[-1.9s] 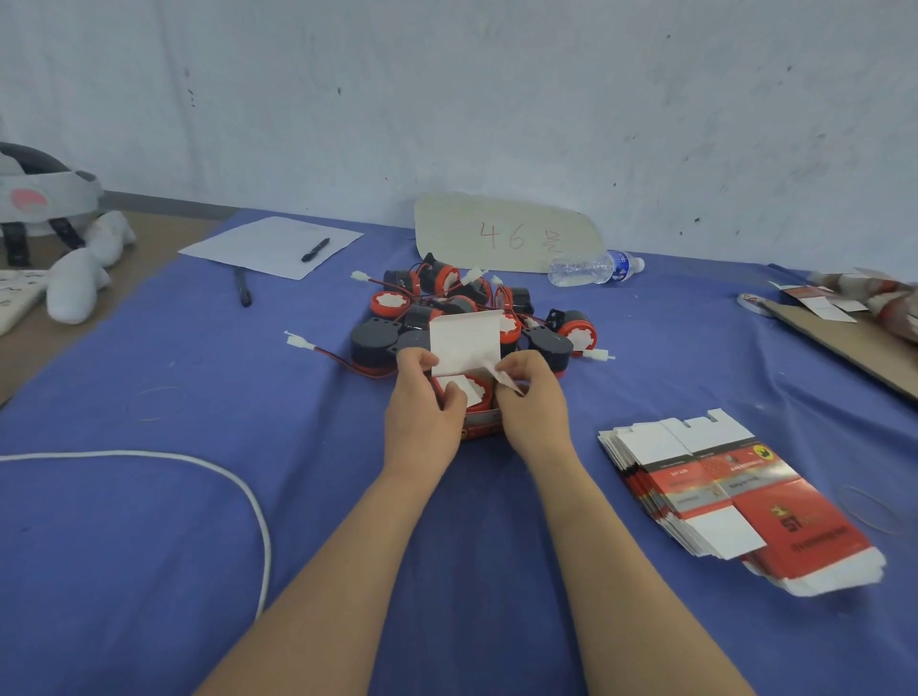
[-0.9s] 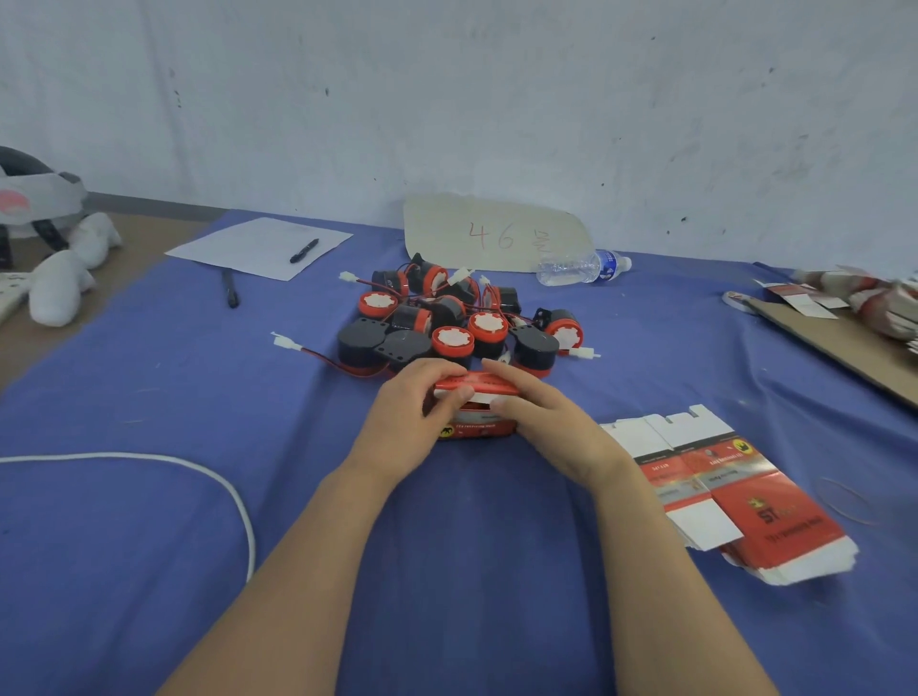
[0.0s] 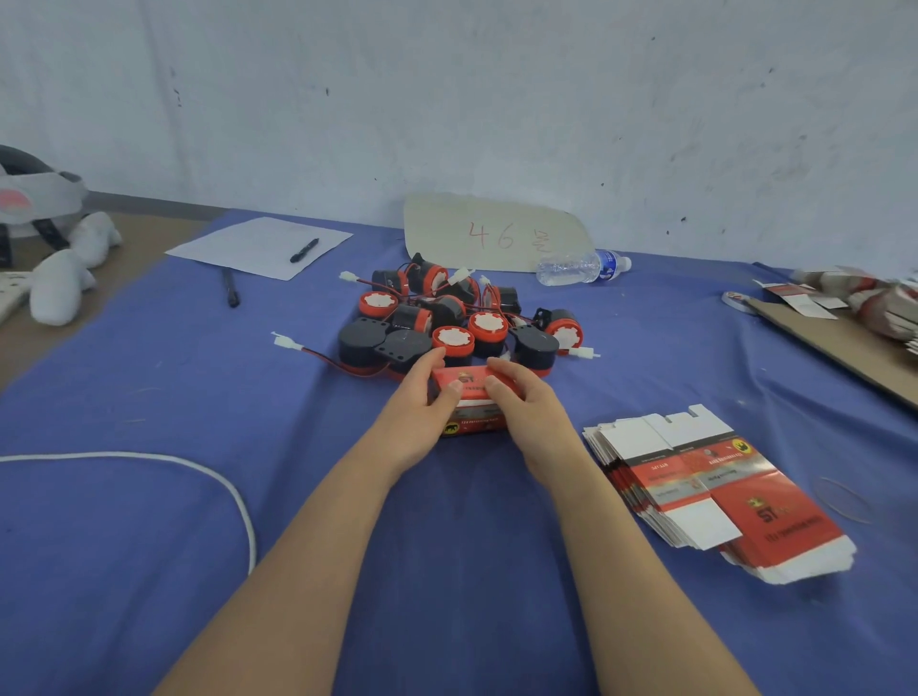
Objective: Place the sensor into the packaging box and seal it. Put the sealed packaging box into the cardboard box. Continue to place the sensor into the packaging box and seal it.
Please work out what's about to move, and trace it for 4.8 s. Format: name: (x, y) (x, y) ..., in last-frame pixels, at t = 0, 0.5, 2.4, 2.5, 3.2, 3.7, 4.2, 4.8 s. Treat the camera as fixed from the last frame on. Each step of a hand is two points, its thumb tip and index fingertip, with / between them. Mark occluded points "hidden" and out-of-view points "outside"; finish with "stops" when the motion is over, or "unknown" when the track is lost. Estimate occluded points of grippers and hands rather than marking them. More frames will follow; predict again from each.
red packaging box: hidden hidden hidden hidden hidden hidden (626, 419) (627, 371)
stack of flat red box blanks: (720, 491) (720, 491) (720, 491) (720, 491) (720, 491) (703, 481) (630, 434) (636, 439)
left hand: (456, 375)/(446, 339) (458, 383)/(451, 374) outside outside (434, 338)/(426, 324) (644, 439)/(603, 482) (588, 398)/(556, 384) (595, 355)/(542, 323)
right hand: (489, 374)/(486, 355) (489, 378)/(487, 354) outside outside (449, 358)/(447, 332) (686, 409)/(702, 416) (645, 388)/(652, 399) (670, 349)/(687, 333)

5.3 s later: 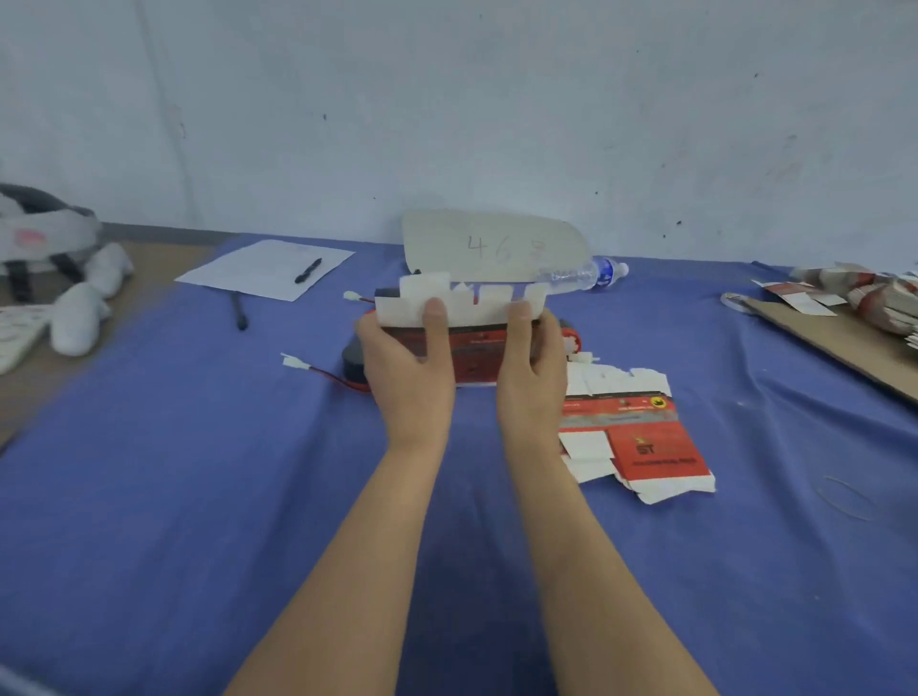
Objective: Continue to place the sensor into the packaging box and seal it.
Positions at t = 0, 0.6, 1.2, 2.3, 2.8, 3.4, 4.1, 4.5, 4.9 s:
red packaging box: (470, 337) (440, 392) (440, 389) (447, 401) (452, 388) (454, 395) (454, 394) (457, 389) (460, 382)
left hand: (430, 298)/(402, 313) (397, 342)/(425, 337) (405, 381)/(409, 333) (424, 371)/(426, 328) (429, 397)/(436, 345) (419, 348)/(442, 332) (404, 333)/(446, 326) (416, 333)/(464, 326) (411, 338)/(400, 317)
right hand: (523, 304)/(501, 306) (464, 385)/(455, 347) (453, 351)/(438, 339) (454, 354)/(441, 367) (460, 384)/(457, 353) (444, 375)/(456, 353) (450, 363)/(457, 352) (457, 362)/(467, 365) (467, 349)/(467, 395)

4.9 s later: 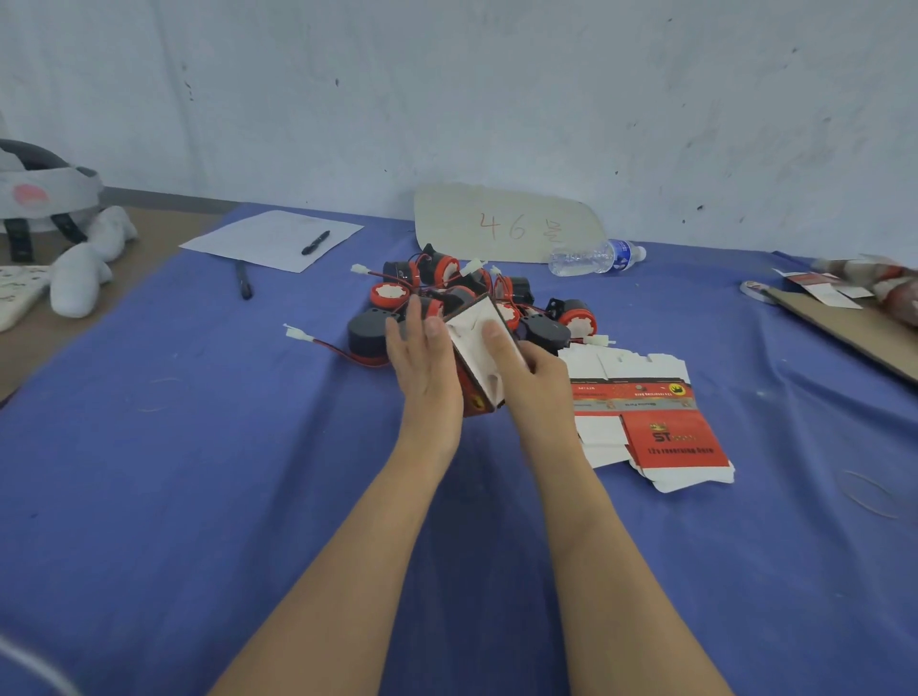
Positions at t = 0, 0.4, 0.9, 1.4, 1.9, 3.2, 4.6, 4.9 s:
red packaging box: (476, 357) (470, 364) (465, 323) (470, 354) (473, 369) (472, 338) (313, 307) (288, 331)
left hand: (427, 309)/(416, 288) (423, 313)/(419, 284) (416, 293)/(438, 301) (450, 322)/(450, 321) (465, 335)/(458, 348) (479, 327)/(470, 300) (340, 299)/(309, 328) (307, 317)/(283, 340)
right hand: (485, 323)/(483, 372) (465, 334)/(450, 339) (454, 333)/(462, 301) (522, 317)/(478, 337) (481, 351)/(473, 387) (477, 351)/(439, 371) (458, 334)/(456, 312) (386, 356)/(401, 310)

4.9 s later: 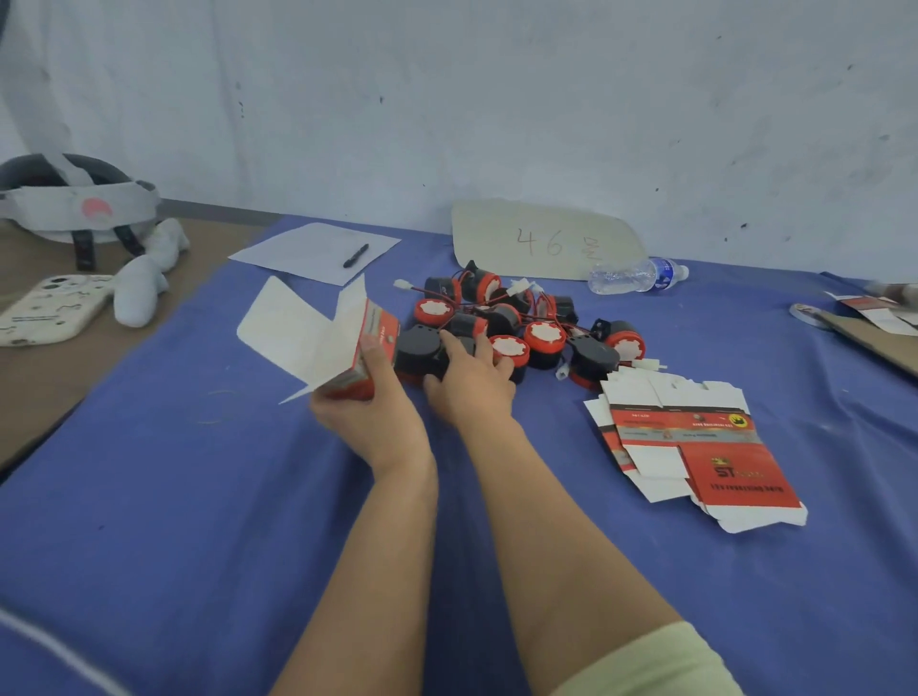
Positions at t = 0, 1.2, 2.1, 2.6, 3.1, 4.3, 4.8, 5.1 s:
red packaging box: (341, 349) (523, 408) (502, 391) (510, 400) (511, 399) (508, 395) stops
black and red wired sensor: (456, 359) (513, 380) (497, 397) stops
left hand: (362, 337)/(335, 358) (538, 428)/(515, 397) (482, 385)/(480, 380) (500, 392)/(483, 374) (499, 385)/(477, 365) stops
right hand: (431, 374)/(446, 328) (563, 357)/(557, 361) (510, 373)/(516, 388) (549, 335)/(538, 345) (614, 326)/(606, 322) (533, 375)/(523, 357) (537, 362)/(530, 387) (533, 368)/(531, 357)

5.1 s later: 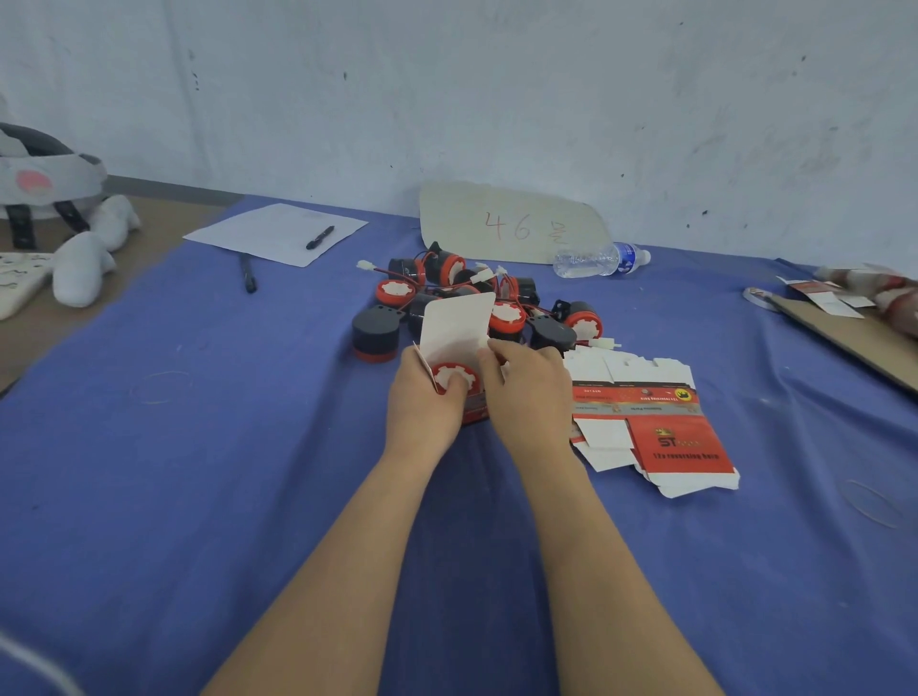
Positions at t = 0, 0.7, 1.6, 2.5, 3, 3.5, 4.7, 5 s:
left hand: (453, 365)/(433, 344) (456, 366)/(439, 351) (458, 371)/(443, 356) (476, 371)/(435, 353) (470, 368)/(381, 291) (476, 372)/(383, 297) (444, 372)/(458, 351) (432, 367)/(423, 340)
right hand: (490, 345)/(489, 336) (481, 359)/(488, 336) (489, 364)/(486, 342) (489, 361)/(493, 349) (483, 362)/(479, 359) (482, 360)/(494, 361) (489, 369)/(487, 348) (463, 363)/(453, 360)

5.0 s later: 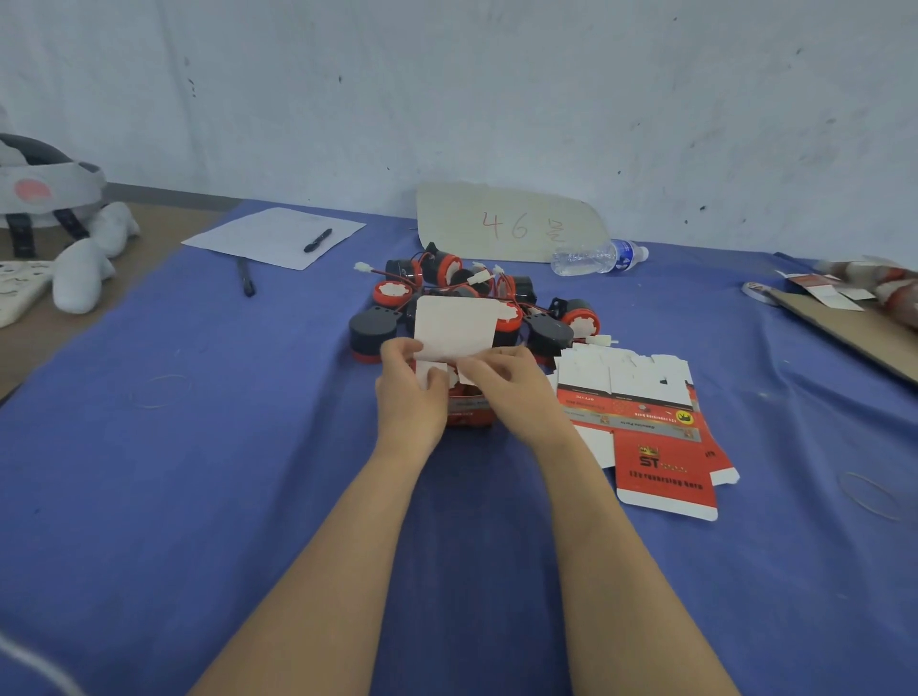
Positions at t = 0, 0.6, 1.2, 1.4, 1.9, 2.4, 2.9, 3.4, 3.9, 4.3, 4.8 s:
left hand: (429, 367)/(419, 340) (420, 363)/(415, 338) (410, 357)/(441, 346) (460, 368)/(462, 346) (458, 355)/(451, 353) (458, 359)/(452, 342) (457, 365)/(443, 316) (436, 365)/(436, 322) (431, 367)/(454, 336) (426, 367)/(453, 335) (434, 345)/(450, 332)
right hand: (459, 362)/(450, 359) (475, 365)/(462, 350) (458, 392)/(451, 348) (464, 379)/(460, 344) (470, 367)/(462, 351) (473, 365)/(469, 349) (471, 365)/(466, 346) (463, 371)/(449, 349) (467, 371)/(450, 348) (474, 372)/(465, 353) (475, 372)/(464, 351)

